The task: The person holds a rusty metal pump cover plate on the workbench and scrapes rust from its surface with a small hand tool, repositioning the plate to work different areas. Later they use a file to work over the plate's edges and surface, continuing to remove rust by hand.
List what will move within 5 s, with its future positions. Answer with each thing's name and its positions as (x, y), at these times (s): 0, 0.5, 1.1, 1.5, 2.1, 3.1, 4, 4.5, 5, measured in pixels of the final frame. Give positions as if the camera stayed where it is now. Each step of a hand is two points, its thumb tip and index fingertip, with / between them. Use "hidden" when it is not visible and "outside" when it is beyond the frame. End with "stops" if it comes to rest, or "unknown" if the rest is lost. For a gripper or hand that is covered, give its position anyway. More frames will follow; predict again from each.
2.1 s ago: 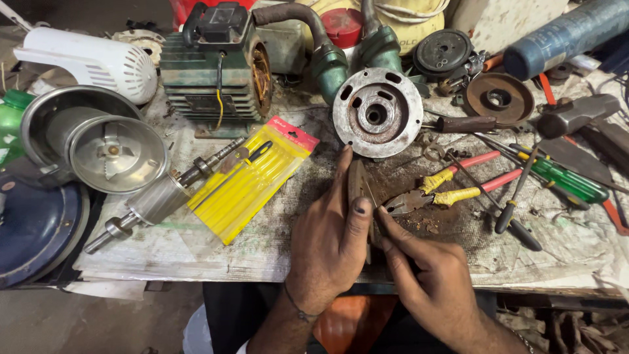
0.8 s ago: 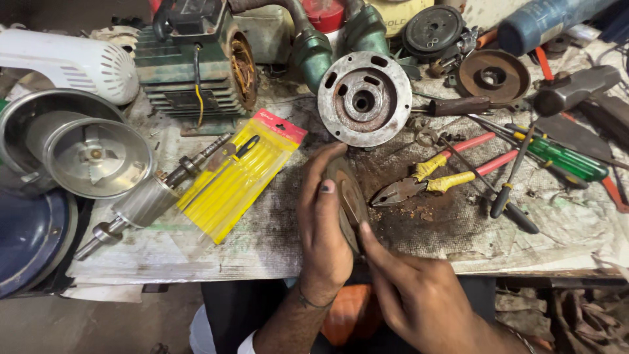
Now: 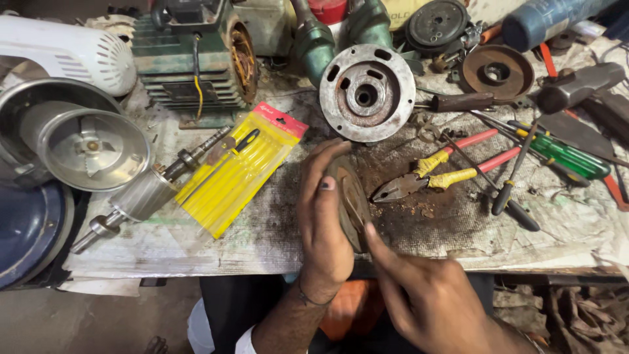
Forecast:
rusty green pump cover plate: (351, 202) (350, 200) (350, 198) (354, 187) (346, 181) (358, 189) (349, 187) stops
left hand: (325, 180)/(345, 146) (325, 179)/(344, 142) (322, 174)/(339, 137) (395, 194)/(325, 125) (352, 180)/(320, 133) (366, 204)/(340, 148) (336, 192)/(323, 143) stops
right hand: (386, 278)/(372, 228) (384, 270)/(368, 223) (379, 259)/(367, 215) (390, 246)/(381, 217) (382, 257)/(370, 211) (405, 271)/(390, 215) (398, 290)/(383, 232) (383, 282)/(375, 217) (389, 274)/(376, 217)

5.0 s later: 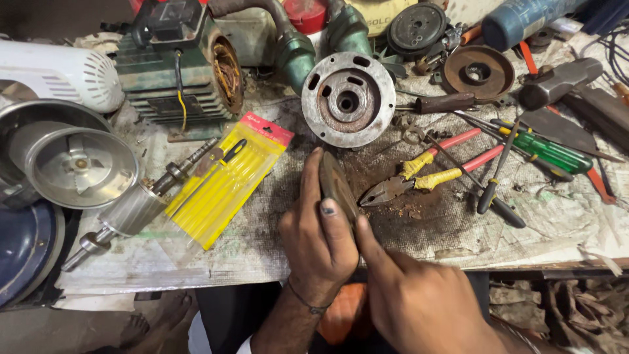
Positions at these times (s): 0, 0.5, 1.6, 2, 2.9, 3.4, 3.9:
left hand: (328, 200)/(314, 152) (337, 187)/(320, 143) (318, 186)/(325, 175) (318, 184)/(325, 161) (305, 181)/(318, 172) (305, 185)/(318, 176) (330, 191)/(335, 181)
right hand: (384, 277)/(367, 220) (380, 263)/(360, 204) (391, 278)/(373, 230) (376, 274)/(356, 219) (382, 278)/(366, 228) (382, 272)/(361, 219) (390, 272)/(369, 218)

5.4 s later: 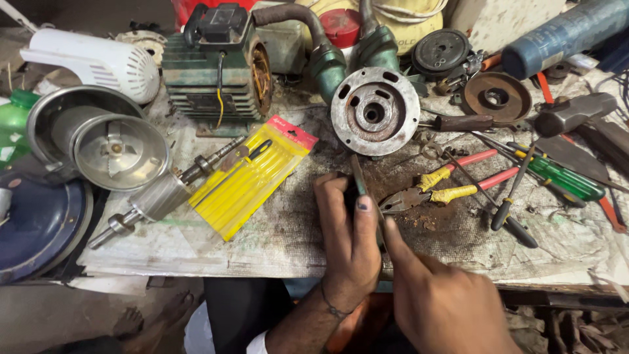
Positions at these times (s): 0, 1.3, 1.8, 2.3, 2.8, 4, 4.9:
rusty green pump cover plate: (362, 192) (361, 200) (356, 201) (358, 202) (355, 198) (350, 194) (347, 194)
thin needle file: hidden (373, 224) (371, 226) (375, 198) (367, 216) (362, 211) (358, 210)
left hand: (365, 201)/(360, 187) (347, 197)/(349, 188) (341, 198)/(346, 185) (335, 191)/(342, 183) (332, 184)/(339, 173) (341, 192)/(337, 167) (331, 191)/(333, 168)
right hand: (398, 273)/(392, 222) (404, 287)/(390, 239) (392, 280)/(375, 225) (398, 262)/(384, 200) (401, 279)/(383, 228) (389, 277)/(378, 226) (383, 278)/(369, 219)

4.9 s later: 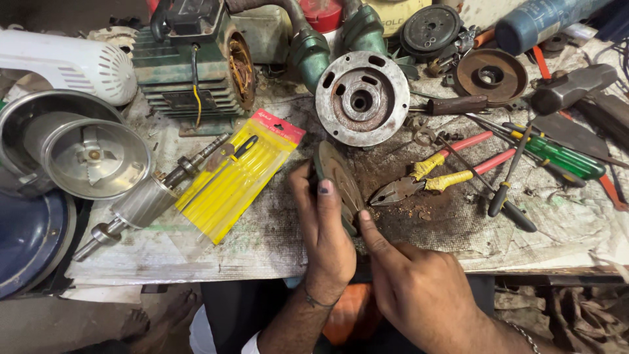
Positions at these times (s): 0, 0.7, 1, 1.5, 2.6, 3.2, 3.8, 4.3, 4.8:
thin needle file: (354, 202) (354, 198) (355, 208) (377, 178) (347, 211) (352, 209) (363, 195) (364, 204) (352, 212)
left hand: (324, 185)/(325, 160) (331, 187)/(329, 162) (325, 187)/(325, 161) (320, 184)/(325, 159) (323, 177)/(333, 159) (342, 187)/(352, 156) (339, 174)/(341, 198) (339, 166)/(342, 185) (355, 171)/(348, 178)
right hand: (382, 268)/(365, 210) (379, 261)/(364, 205) (383, 273)/(366, 216) (396, 234)/(390, 192) (400, 248)/(364, 212) (390, 247)/(359, 208) (402, 227)/(375, 190) (413, 248)/(375, 209) (404, 261)/(366, 215)

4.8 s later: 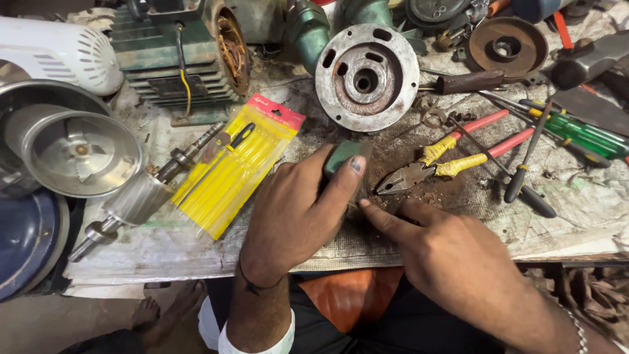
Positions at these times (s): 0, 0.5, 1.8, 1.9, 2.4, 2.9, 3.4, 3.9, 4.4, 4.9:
rusty green pump cover plate: (350, 177) (347, 179) (345, 184) (344, 183) (344, 181) (353, 167) (356, 157) (354, 161) (354, 165) (353, 167)
thin needle file: (357, 200) (357, 197) (355, 193) (358, 180) (362, 188) (358, 190) (362, 197) (358, 183) (358, 186) (359, 181)
left hand: (359, 159)/(352, 165) (352, 156)/(345, 178) (346, 151)/(340, 176) (342, 148)/(336, 175) (338, 151)/(338, 126) (350, 153)/(348, 122) (357, 153)/(348, 118) (353, 156)/(344, 125) (351, 150)/(345, 118) (348, 153)/(343, 125)
right hand: (411, 249)/(371, 202) (411, 242)/(371, 199) (416, 227)/(378, 194) (412, 218)/(380, 183) (407, 219)/(379, 189) (397, 223)/(368, 193) (389, 221)/(377, 202) (387, 215)/(369, 187) (380, 212)/(376, 202) (383, 210)/(369, 190)

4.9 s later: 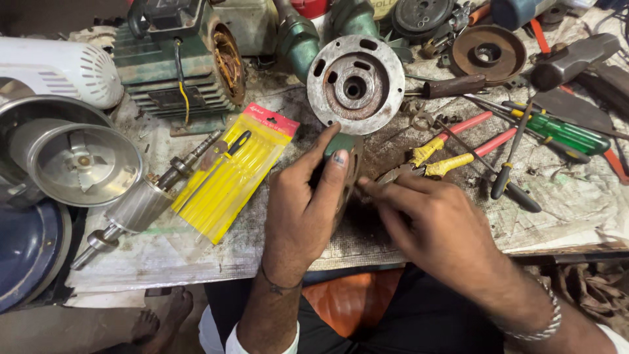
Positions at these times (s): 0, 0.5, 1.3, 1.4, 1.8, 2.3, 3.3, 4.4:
rusty green pump cover plate: (347, 170) (347, 164) (348, 157) (352, 155) (353, 157) (347, 164) (345, 174) (345, 177)
thin needle file: (354, 184) (354, 194) (357, 202) (362, 195) (368, 183) (361, 200) (347, 199) (345, 198)
left hand: (342, 157)/(337, 131) (349, 159)/(340, 128) (351, 163)/(340, 130) (356, 158)/(346, 126) (356, 164)/(345, 131) (362, 171)/(345, 133) (341, 159)/(327, 165) (334, 172)/(322, 181)
right hand: (378, 211)/(364, 193) (378, 218)/(367, 200) (390, 215)/(389, 207) (383, 214)/(373, 200) (393, 202)/(394, 197) (391, 224)/(379, 210) (382, 229)/(346, 205) (385, 223)/(364, 213)

